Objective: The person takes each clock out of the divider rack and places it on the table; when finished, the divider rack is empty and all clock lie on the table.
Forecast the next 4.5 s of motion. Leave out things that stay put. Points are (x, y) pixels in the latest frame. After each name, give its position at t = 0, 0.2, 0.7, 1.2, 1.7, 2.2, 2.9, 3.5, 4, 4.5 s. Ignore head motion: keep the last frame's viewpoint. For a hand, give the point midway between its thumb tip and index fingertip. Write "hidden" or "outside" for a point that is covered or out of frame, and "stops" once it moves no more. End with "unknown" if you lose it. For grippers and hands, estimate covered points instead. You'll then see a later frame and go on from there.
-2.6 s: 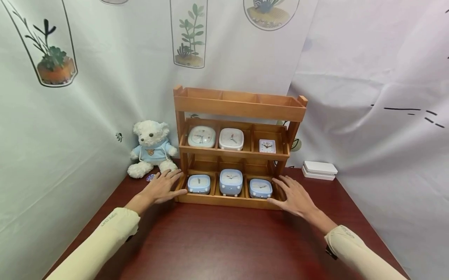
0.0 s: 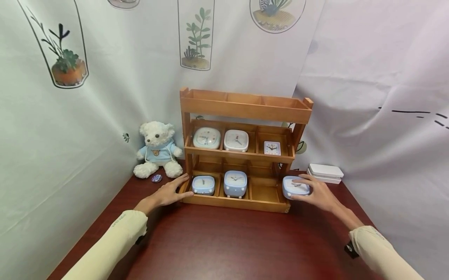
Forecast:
right hand: (292, 191) (297, 189) (298, 188) (292, 186) (293, 187) (290, 186) (263, 187) (244, 182) (231, 185) (231, 187)

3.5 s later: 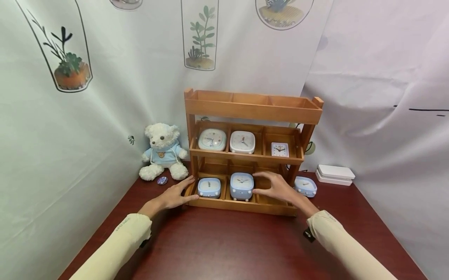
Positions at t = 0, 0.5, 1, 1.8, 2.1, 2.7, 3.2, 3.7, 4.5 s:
large blue alarm clock with white feet: (241, 186) (242, 187) (242, 186) (260, 185) (277, 186) (314, 190) (333, 195) (333, 191) (329, 186)
right hand: (251, 185) (237, 188) (237, 189) (257, 190) (274, 191) (313, 195) (333, 197) (332, 192) (328, 187)

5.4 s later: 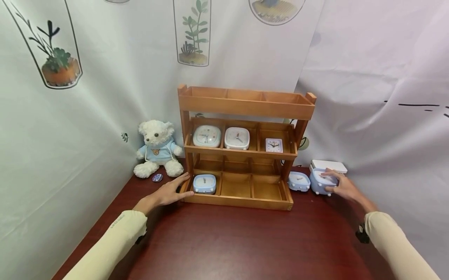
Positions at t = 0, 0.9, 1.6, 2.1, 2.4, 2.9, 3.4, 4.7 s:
right hand: (323, 184) (295, 184) (263, 184) (238, 181) (227, 180) (211, 180) (202, 185) (203, 184)

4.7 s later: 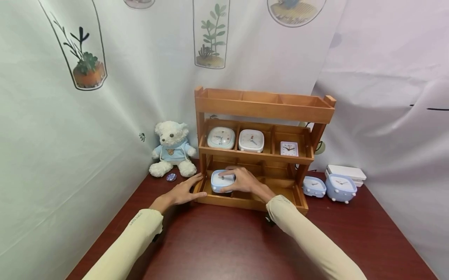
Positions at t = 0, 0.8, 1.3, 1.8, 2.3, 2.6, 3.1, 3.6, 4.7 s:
medium blue alarm clock: (223, 181) (249, 188) (277, 187) (306, 186) (323, 194) (322, 201) (319, 204) stops
right hand: (216, 185) (242, 192) (271, 191) (302, 190) (319, 198) (319, 205) (317, 210) (317, 209) (307, 159)

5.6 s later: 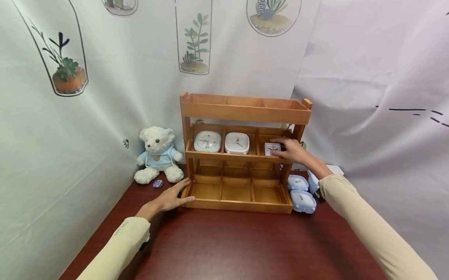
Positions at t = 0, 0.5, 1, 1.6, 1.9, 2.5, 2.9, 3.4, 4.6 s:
small square lilac clock: (273, 149) (273, 149) (273, 148) (282, 146) (292, 151) (315, 166) (329, 182) (332, 201) (322, 206)
right hand: (269, 146) (268, 146) (271, 145) (281, 141) (292, 146) (315, 162) (329, 179) (333, 198) (324, 203)

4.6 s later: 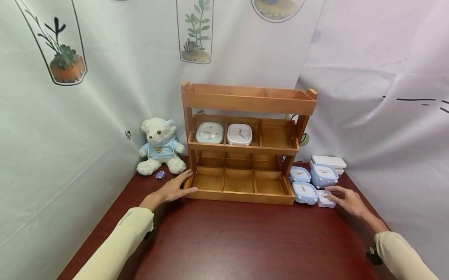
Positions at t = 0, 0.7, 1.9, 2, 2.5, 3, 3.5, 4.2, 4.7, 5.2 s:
white rounded square clock: (239, 135) (239, 135) (239, 135) (239, 135) (239, 135) (239, 135) (239, 135) (239, 135) (243, 131) (253, 139)
right hand: (327, 195) (328, 190) (295, 158) (293, 155) (273, 143) (251, 135) (235, 135) (231, 137) (236, 131) (247, 141)

